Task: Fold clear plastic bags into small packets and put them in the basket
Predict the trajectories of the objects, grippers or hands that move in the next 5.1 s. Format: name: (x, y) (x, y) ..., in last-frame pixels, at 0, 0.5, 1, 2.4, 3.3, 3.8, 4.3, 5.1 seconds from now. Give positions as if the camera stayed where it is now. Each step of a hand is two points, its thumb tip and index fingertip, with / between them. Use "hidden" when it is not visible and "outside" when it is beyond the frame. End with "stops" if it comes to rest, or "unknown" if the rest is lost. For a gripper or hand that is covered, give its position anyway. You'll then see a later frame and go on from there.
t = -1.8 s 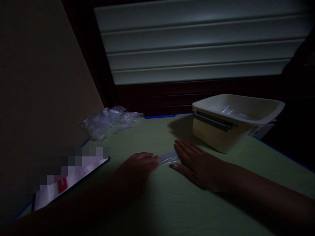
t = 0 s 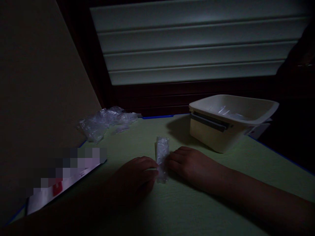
clear plastic bag: (162, 159) (161, 159) (157, 160) (156, 162) (156, 161) (156, 161) (157, 161) (155, 165)
left hand: (153, 176)/(160, 179) (153, 176)/(159, 178) (154, 177)/(159, 175) (152, 167)/(150, 176) (152, 171)/(154, 174) (153, 173)/(156, 176) (152, 177)/(157, 178) (150, 177)/(155, 179)
right hand: (172, 170)/(171, 171) (170, 169)/(171, 171) (168, 167)/(165, 170) (164, 172)/(159, 162) (166, 173)/(159, 173) (164, 176)/(161, 174) (163, 177)/(163, 178) (164, 175)/(160, 176)

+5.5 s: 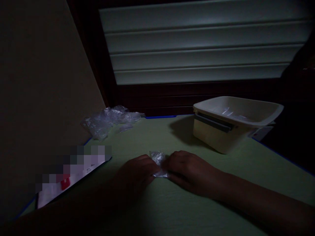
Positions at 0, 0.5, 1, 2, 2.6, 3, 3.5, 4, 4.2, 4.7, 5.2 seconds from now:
clear plastic bag: (159, 163) (161, 162) (158, 163) (159, 175) (162, 178) (161, 170) (161, 177) (162, 163) (162, 165) (163, 168) (178, 138)
left hand: (156, 174)/(159, 177) (156, 167)/(161, 169) (155, 162)/(158, 156) (155, 172)/(150, 174) (156, 173)/(150, 176) (155, 163)/(155, 165) (157, 166)/(158, 161) (161, 171)/(159, 167) (159, 168)/(157, 172) (160, 169)/(158, 172) (155, 172)/(163, 168)
right hand: (167, 176)/(164, 176) (166, 169)/(162, 172) (169, 163)/(166, 171) (169, 177)/(169, 181) (170, 178)/(170, 182) (170, 168)/(171, 169) (166, 174)/(165, 174) (168, 162)/(169, 167) (168, 163)/(167, 166) (169, 163)/(167, 168) (192, 137)/(185, 137)

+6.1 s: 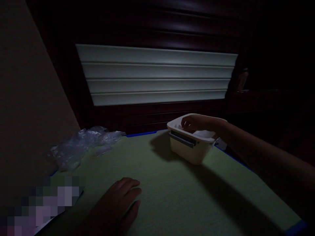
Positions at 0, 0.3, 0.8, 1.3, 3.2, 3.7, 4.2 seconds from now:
clear plastic bag: hidden hidden hidden hidden hidden (147, 194) (140, 181)

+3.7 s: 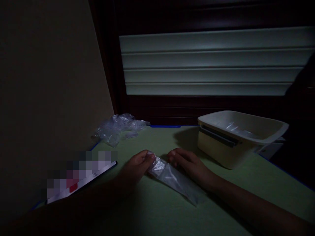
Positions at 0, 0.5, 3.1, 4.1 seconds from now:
clear plastic bag: (172, 178) (166, 164) (163, 160) (176, 161)
left hand: (158, 153)/(155, 161) (157, 152)/(154, 155) (155, 160)/(156, 168) (155, 156)/(151, 169)
right hand: (170, 153)/(169, 162) (169, 163)/(172, 166) (175, 152)/(175, 161) (193, 140)/(189, 146)

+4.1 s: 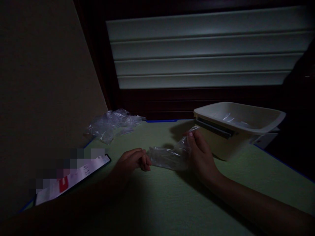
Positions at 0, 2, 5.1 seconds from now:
clear plastic bag: (170, 156) (164, 159) (166, 173)
left hand: (148, 152)/(144, 165) (145, 150)/(138, 154) (147, 156)/(145, 156)
right hand: (188, 134)/(184, 140) (182, 135)/(182, 147) (180, 133)/(183, 144)

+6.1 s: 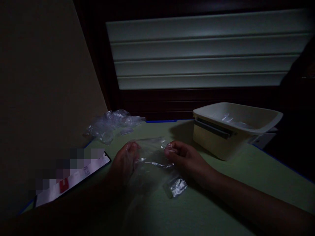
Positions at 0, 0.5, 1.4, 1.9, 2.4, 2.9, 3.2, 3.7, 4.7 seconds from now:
clear plastic bag: (154, 172) (168, 169) (170, 177) (169, 178) (168, 173) (167, 177) (166, 177) (164, 181) (166, 178)
left hand: (138, 142)/(139, 151) (143, 145)/(143, 155) (155, 178)/(159, 163) (156, 180)/(155, 160) (154, 176)/(155, 159) (153, 174)/(156, 159) (145, 172)/(152, 162) (152, 174)/(153, 159) (152, 172)/(149, 154)
right hand: (164, 152)/(167, 153) (186, 127)/(189, 131) (179, 144)/(174, 139) (163, 171)/(163, 153) (171, 156)/(174, 147) (168, 170)/(166, 175) (171, 183)/(171, 183) (161, 170)/(156, 170) (168, 157)/(167, 141)

